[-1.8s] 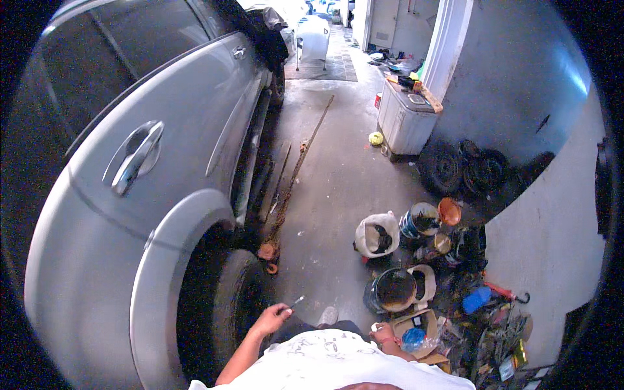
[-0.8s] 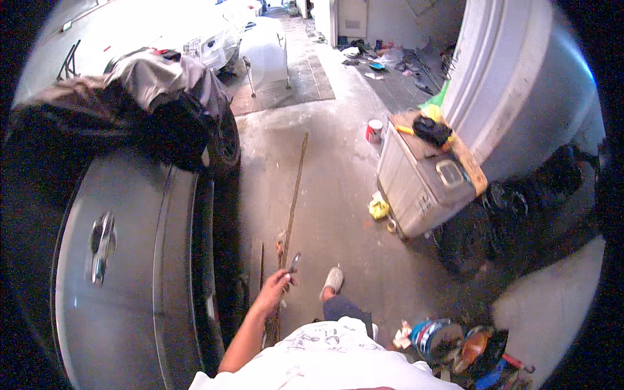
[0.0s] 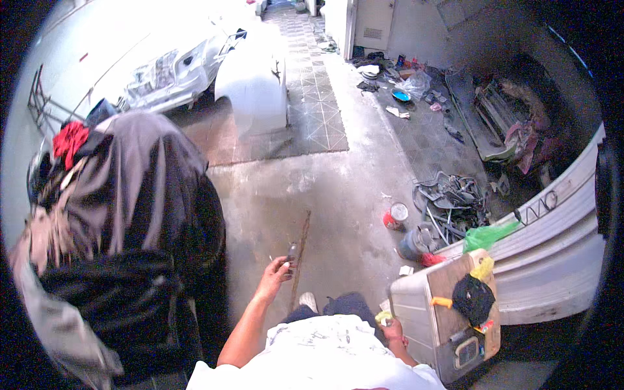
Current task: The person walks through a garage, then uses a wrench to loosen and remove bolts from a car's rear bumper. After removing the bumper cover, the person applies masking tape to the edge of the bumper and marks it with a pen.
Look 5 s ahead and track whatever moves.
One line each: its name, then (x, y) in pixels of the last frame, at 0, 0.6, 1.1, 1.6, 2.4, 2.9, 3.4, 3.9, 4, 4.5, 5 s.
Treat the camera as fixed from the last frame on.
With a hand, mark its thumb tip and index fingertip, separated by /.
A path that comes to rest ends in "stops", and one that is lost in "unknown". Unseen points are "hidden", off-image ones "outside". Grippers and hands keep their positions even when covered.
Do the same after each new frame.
slim dark pen-like tool: (291, 256) (329, 113) (311, 45) (313, 32) (291, 11) (289, 5) (284, 3) (287, 2) outside outside outside
roll of masking tape: (384, 321) (385, 184) (374, 112) hidden hidden (321, 30) (310, 22) (305, 15) (305, 14) (301, 9) hidden
left hand: (288, 266)/(291, 261) (330, 116)/(331, 118) (311, 43)/(313, 45) (312, 30)/(314, 33) (291, 10)/(292, 12) (288, 4)/(289, 6) (282, 2)/(285, 4) (287, 1)/(288, 2) outside/(289, 1) outside outside
right hand: (381, 324)/(385, 320) (391, 199)/(397, 197) (371, 113)/(375, 114) (356, 86)/(361, 89) (331, 49)/(334, 50) (319, 30)/(321, 31) (308, 22)/(311, 23) (312, 24)/(314, 25) (311, 21)/(313, 23) (301, 9)/(302, 9) (301, 12)/(303, 13)

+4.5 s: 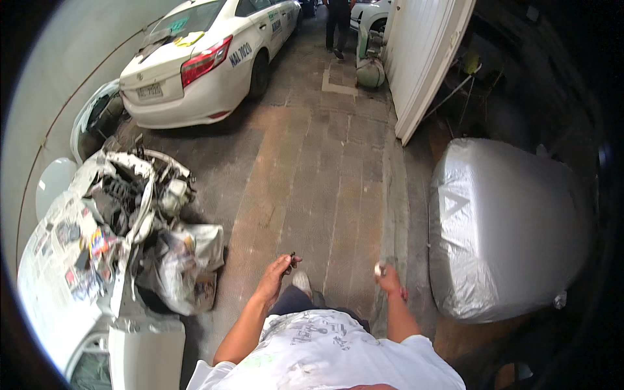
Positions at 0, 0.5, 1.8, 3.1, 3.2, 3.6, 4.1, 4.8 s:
slim dark pen-like tool: (291, 262) (307, 119) (314, 21) (326, 1) (327, 1) outside outside outside
roll of masking tape: (378, 270) hidden hidden (350, 25) (349, 15) (339, 4) outside outside
chrome ratchet wrench: hidden hidden hidden (352, 26) (350, 16) (341, 4) outside outside
left hand: (288, 258)/(300, 263) (306, 112)/(311, 120) (315, 20)/(314, 21) (327, 1)/(327, 2) (328, 1)/(328, 2) outside stops
right hand: (375, 277)/(382, 266) (372, 243)/(378, 246) (353, 78)/(356, 82) (348, 25)/(351, 26) (347, 16)/(349, 16) (338, 3)/(339, 5) outside outside

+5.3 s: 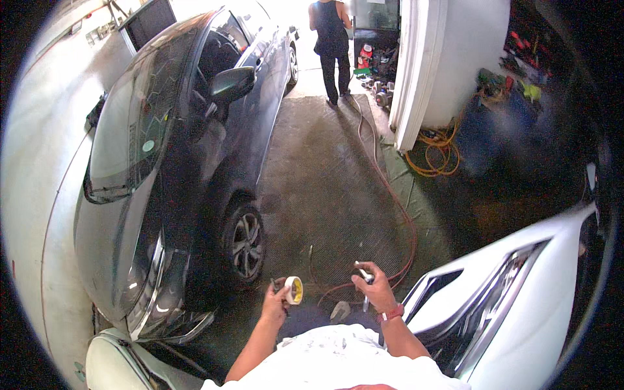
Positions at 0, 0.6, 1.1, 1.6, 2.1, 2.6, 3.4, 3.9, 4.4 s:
slim dark pen-like tool: (276, 290) (296, 136) (305, 88) (300, 61) (302, 40) (309, 28) (305, 19) (305, 14) (306, 12)
roll of masking tape: (293, 291) (308, 138) (314, 90) (306, 61) (306, 40) (313, 28) (307, 18) (307, 14) (308, 11)
chrome ratchet wrench: (367, 283) hidden hidden (345, 61) (341, 47) (339, 37) hidden hidden hidden
left hand: (287, 286)/(283, 279) (302, 134)/(304, 136) (308, 86)/(310, 89) (302, 59)/(303, 60) (303, 39)/(304, 40) (310, 27)/(312, 28) (306, 18)/(307, 19) (306, 14)/(307, 14) (307, 11)/(308, 12)
right hand: (353, 278)/(356, 268) (386, 199)/(389, 202) (376, 152)/(380, 158) (343, 60)/(345, 61) (350, 80)/(357, 84) (336, 36)/(339, 37) (334, 44)/(339, 48) (325, 20)/(327, 20) (329, 33)/(330, 35)

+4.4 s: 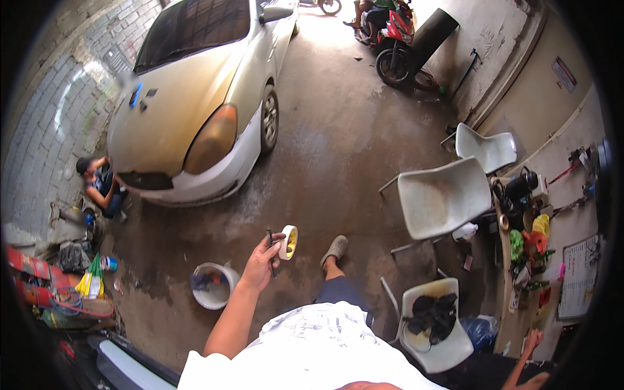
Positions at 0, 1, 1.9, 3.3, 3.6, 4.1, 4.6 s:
slim dark pen-like tool: (271, 253) (312, 43) (313, 9) (321, 17) (321, 29) (304, 68) (316, 102)
roll of masking tape: (289, 243) (322, 29) (318, 9) (315, 9) outside (239, 28) (258, 12)
chrome ratchet wrench: hidden hidden hidden (312, 16) (270, 15) (229, 39) (191, 70)
left hand: (279, 244)/(284, 236) (316, 40)/(319, 41) (317, 7)/(318, 9) (319, 14)/(313, 18) (318, 27)/(311, 33) (303, 66)/(297, 73) (298, 44)/(292, 45)
right hand: (369, 346)/(373, 351) (375, 141)/(382, 146) (349, 19)/(352, 18) (317, 16)/(314, 17) (270, 17)/(267, 17) (231, 55)/(226, 55) (195, 70)/(187, 75)

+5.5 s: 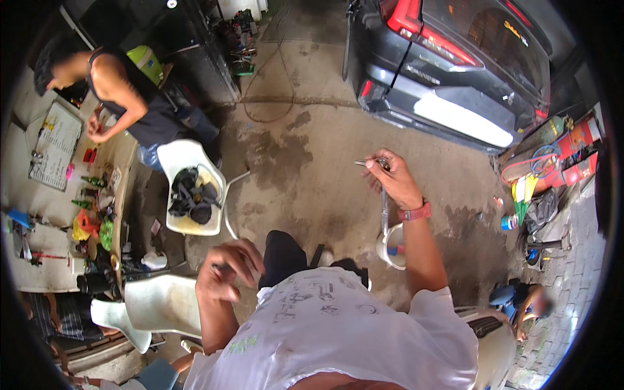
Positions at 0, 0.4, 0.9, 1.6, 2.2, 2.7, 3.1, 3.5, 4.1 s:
slim dark pen-like tool: (218, 269) (220, 105) (325, 11) (346, 8) outside outside (348, 6) stops
chrome ratchet wrench: (383, 190) (343, 132) (343, 121) (332, 57) (341, 16) (349, 17) (350, 14) (350, 20) (355, 13)
black fuel filler door: (347, 47) (347, 47) (347, 47) (353, 5) outside stops
left hand: (237, 297)/(248, 280) (232, 101)/(230, 105) (327, 15)/(325, 12) (345, 9)/(349, 8) outside outside/(341, 2) (349, 6)/(349, 11) (350, 14)/(348, 18) (353, 10)/(352, 14)
right hand: (368, 163)/(369, 163) (332, 132)/(342, 131) (339, 112)/(345, 118) (331, 53)/(331, 59) (337, 13)/(339, 19) (347, 10)/(351, 18) (348, 11)/(353, 18) (348, 22)/(352, 25) (358, 10)/(358, 14)

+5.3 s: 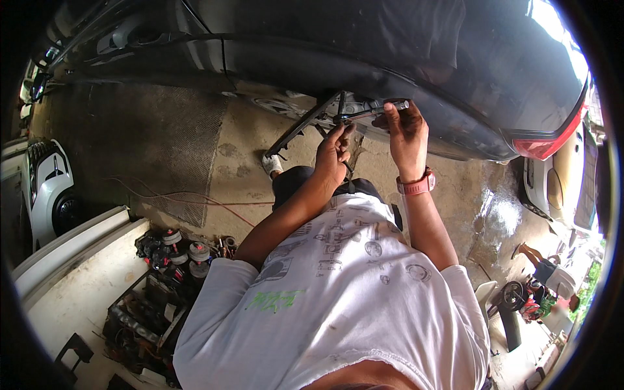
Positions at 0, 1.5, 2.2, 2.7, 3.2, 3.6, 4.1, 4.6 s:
slim dark pen-like tool: (325, 135) (310, 141) (363, 119) (364, 115) (281, 94) (390, 150) (250, 101) (262, 127)
chrome ratchet wrench: (371, 112) (375, 109) (361, 105) (360, 99) (316, 104) (387, 135) (362, 129) (365, 133)
left hand: (341, 126)/(345, 126) (330, 134)/(333, 133) (376, 112)/(376, 103) (383, 111)/(379, 105) (310, 88)/(304, 85) (388, 138)/(401, 134) (272, 107)/(272, 104) (274, 155)/(274, 123)
right hand: (386, 105)/(387, 108) (373, 106)/(358, 106) (340, 117)/(340, 102) (333, 108)/(335, 107) (319, 116)/(333, 112) (332, 123)/(347, 115) (338, 115)/(328, 116) (350, 119)/(340, 119)

